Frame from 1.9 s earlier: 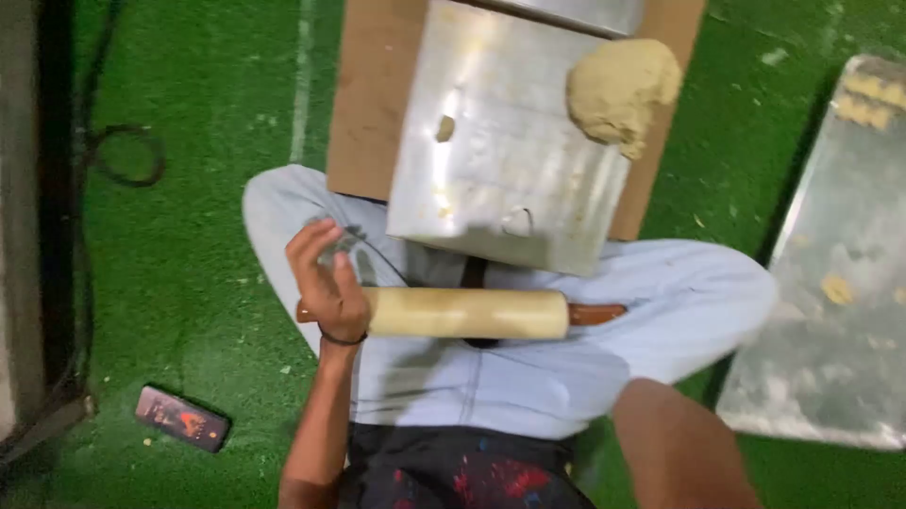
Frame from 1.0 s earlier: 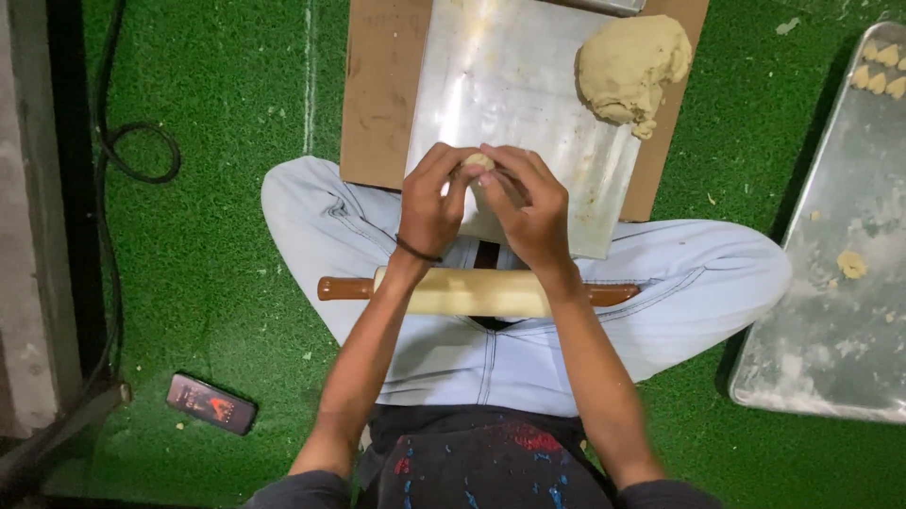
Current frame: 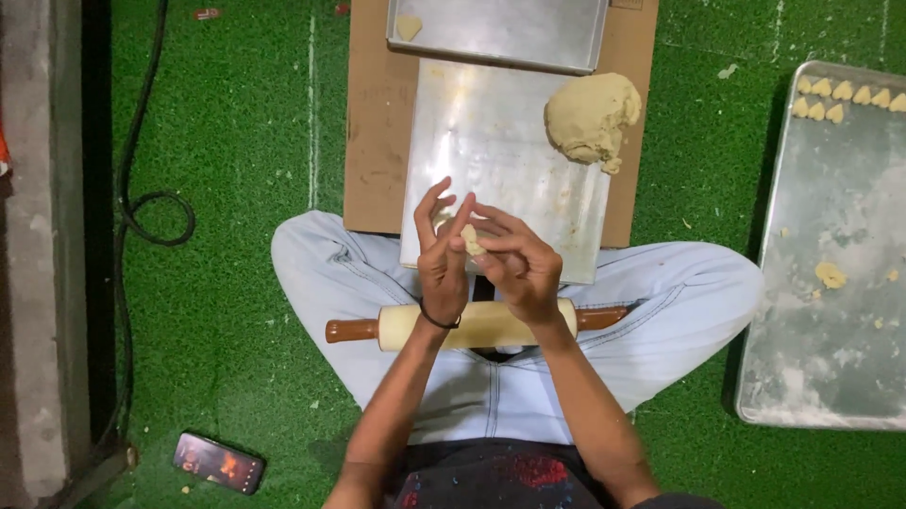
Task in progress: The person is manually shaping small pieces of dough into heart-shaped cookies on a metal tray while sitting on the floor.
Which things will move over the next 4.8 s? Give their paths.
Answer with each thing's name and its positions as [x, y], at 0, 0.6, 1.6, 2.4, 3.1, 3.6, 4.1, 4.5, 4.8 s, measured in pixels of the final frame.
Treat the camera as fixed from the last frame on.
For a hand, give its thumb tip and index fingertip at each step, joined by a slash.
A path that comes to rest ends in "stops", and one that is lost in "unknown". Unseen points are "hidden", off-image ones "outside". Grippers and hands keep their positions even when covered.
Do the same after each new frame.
small piece of dough: [471, 240] [484, 264] [453, 273] [442, 289] [433, 289] [512, 258] [516, 248] [505, 245] [472, 265]
left hand: [459, 235]/[468, 188] [489, 275]/[486, 241] [466, 272]/[457, 254] [464, 266]/[459, 257] [468, 295]/[451, 269] [276, 361]/[260, 347] [218, 457]/[187, 491] [232, 429]/[205, 459] [312, 313]/[305, 293]
right hand: [478, 255]/[478, 242] [493, 260]/[491, 246] [500, 265]/[506, 252] [503, 276]/[515, 265] [502, 270]/[491, 255] [553, 252]/[551, 238] [557, 241]/[552, 228] [546, 247]/[539, 222] [510, 268]/[511, 250]

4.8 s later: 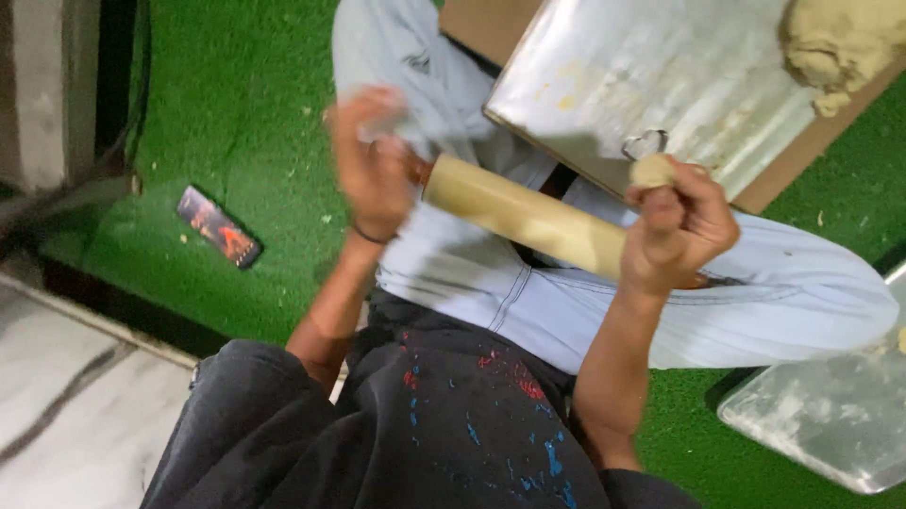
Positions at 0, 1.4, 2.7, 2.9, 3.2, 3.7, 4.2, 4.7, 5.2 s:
small piece of dough: [651, 173] [629, 169] [629, 180] [633, 181] [619, 179] [627, 208] [611, 207] [645, 183] [646, 181]
left hand: [395, 129]/[397, 98] [616, 182]/[652, 125] [623, 190]/[628, 166] [620, 202]/[623, 153] [609, 189]/[612, 157] [611, 227]/[628, 185] [618, 233]/[610, 195] [225, 248]/[204, 257] [241, 256]/[239, 261]
right hand: [665, 189]/[671, 166] [627, 178]/[640, 149] [629, 192]/[657, 179] [652, 190]/[663, 176] [624, 191]/[638, 188] [646, 211]/[670, 208] [613, 223]/[634, 204] [656, 201]/[667, 181] [656, 196]/[671, 179]

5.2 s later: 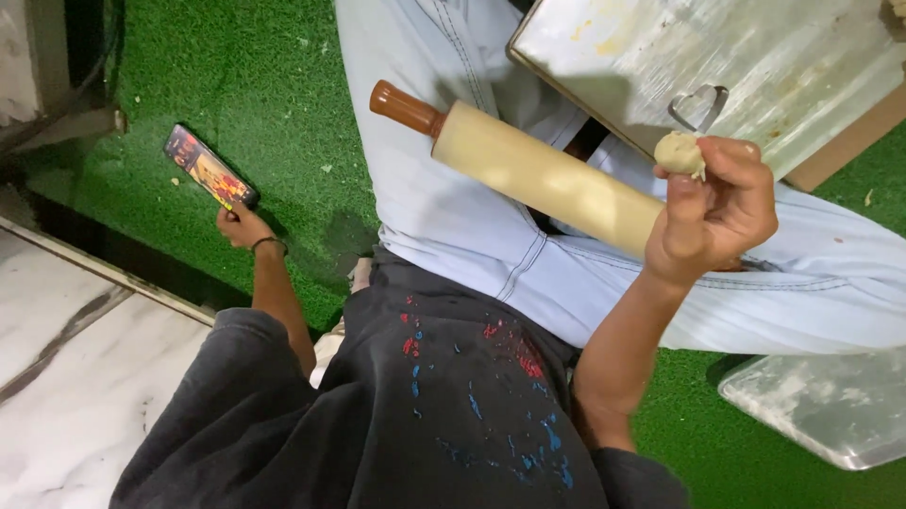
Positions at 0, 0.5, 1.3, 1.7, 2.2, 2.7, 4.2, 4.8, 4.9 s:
small piece of dough: [679, 154] [730, 164] [743, 170] [692, 168] [676, 156] [654, 140] [597, 157] [533, 190] [533, 193]
black smartphone: [211, 170] [210, 171] [217, 179] [289, 247] [267, 236] stops
left hand: [228, 198]/[226, 203] [216, 192]/[217, 200] [213, 151]/[196, 183] [250, 182]/[231, 199] [610, 183]/[631, 143] [655, 152]/[732, 70] [633, 63]/[728, 38] [545, 91]/[622, 81] [536, 86]/[607, 82]
right hand: [688, 173]/[710, 154] [734, 177]/[759, 163] [742, 184]/[775, 166] [688, 177]/[709, 151] [627, 163]/[644, 156] [634, 156]/[640, 143] [595, 166]/[616, 149] [532, 211]/[547, 208] [529, 210]/[549, 204]

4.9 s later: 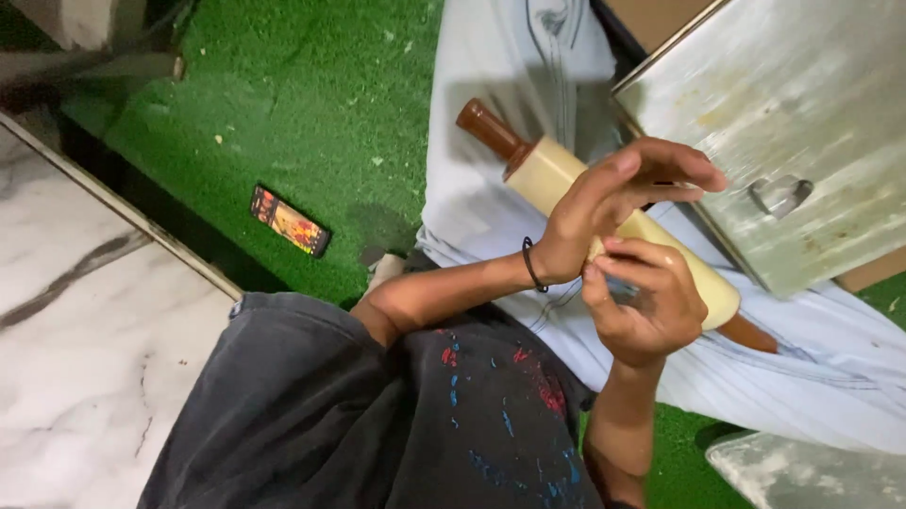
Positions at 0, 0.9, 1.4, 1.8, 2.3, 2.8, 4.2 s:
small piece of dough: [596, 250] [613, 257] [664, 233] [655, 235] [661, 235] [684, 239] [701, 226]
black smartphone: [290, 221] [290, 221] [290, 221] [309, 215] [306, 217] [306, 212] hidden
left hand: [626, 155]/[697, 167] [538, 179]/[550, 148] [331, 240]/[302, 241] [323, 231]/[306, 229] [334, 237]/[307, 237] [302, 219]/[312, 232] [483, 154]/[496, 120]
right hand: [585, 262]/[607, 262] [617, 265]/[630, 256] [675, 239]/[682, 230] [666, 243]/[675, 228] [671, 245]/[680, 227] [677, 245]/[697, 233] [703, 242]/[722, 224]

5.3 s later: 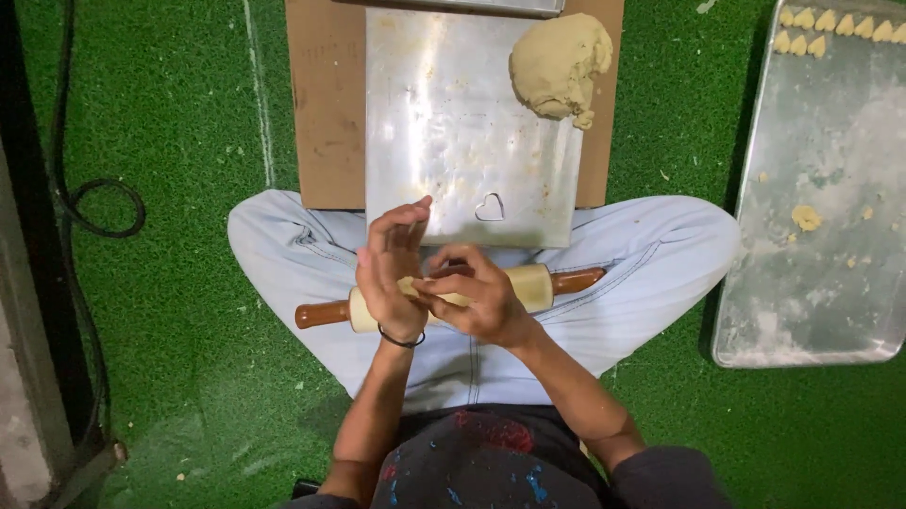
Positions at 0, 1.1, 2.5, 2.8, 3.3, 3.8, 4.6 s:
small piece of dough: [409, 287] hidden hidden hidden hidden [458, 274] [477, 183]
heart-shaped metal cookie cutter: [490, 208] [490, 208] [490, 208] [490, 208] [490, 208] [490, 208] [613, 166]
left hand: [355, 250]/[414, 215] [423, 261]/[446, 241] [417, 299]/[429, 220] [398, 318]/[427, 204] [430, 279]/[463, 208] [445, 235]/[462, 222] [486, 200]/[483, 164]
right hand: [419, 296]/[419, 286] [435, 284]/[434, 276] [477, 409]/[418, 287] [503, 403]/[440, 273] [444, 353]/[448, 257] [490, 217]/[493, 194] [603, 173]/[617, 141]

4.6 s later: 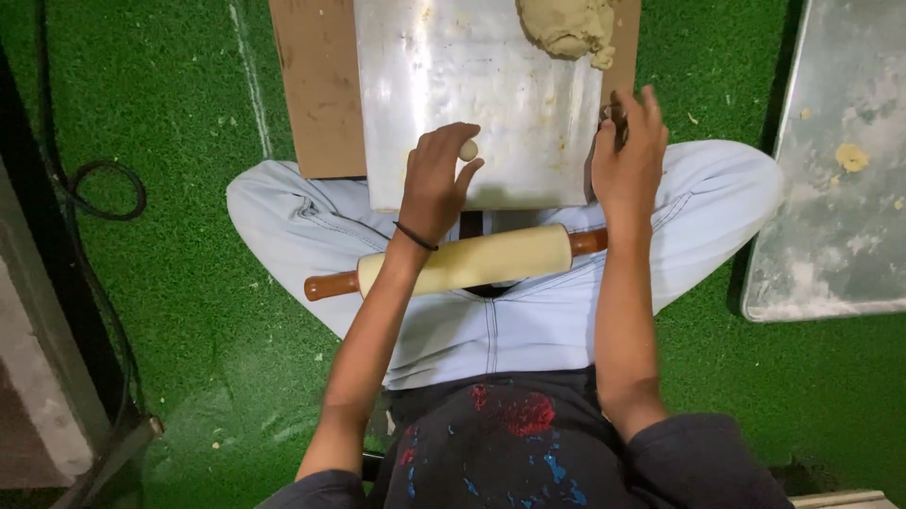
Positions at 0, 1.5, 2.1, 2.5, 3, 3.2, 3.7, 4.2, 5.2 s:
small piece of dough: [467, 150] [452, 138] [461, 153] [471, 159] [473, 155] stops
cream rolling pin with brown handles: [466, 263] [466, 263] [466, 263] [466, 263] [466, 263] [466, 263] [452, 272] [451, 140] [462, 167]
left hand: [479, 168]/[474, 128] [427, 290]/[390, 249] [425, 297]/[394, 260] [433, 307]/[397, 272] [433, 305]/[400, 271] [436, 306]/[401, 272] [438, 294]/[403, 255] [425, 169]/[383, 110] [412, 181]/[393, 141]
right hand: [606, 130]/[620, 93] [434, 197]/[445, 137] [456, 164]/[447, 144] [444, 214]/[447, 161] [434, 225]/[443, 162] [454, 226]/[449, 177] [478, 270]/[479, 244] [514, 97]/[511, 75] [492, 160]/[499, 128]

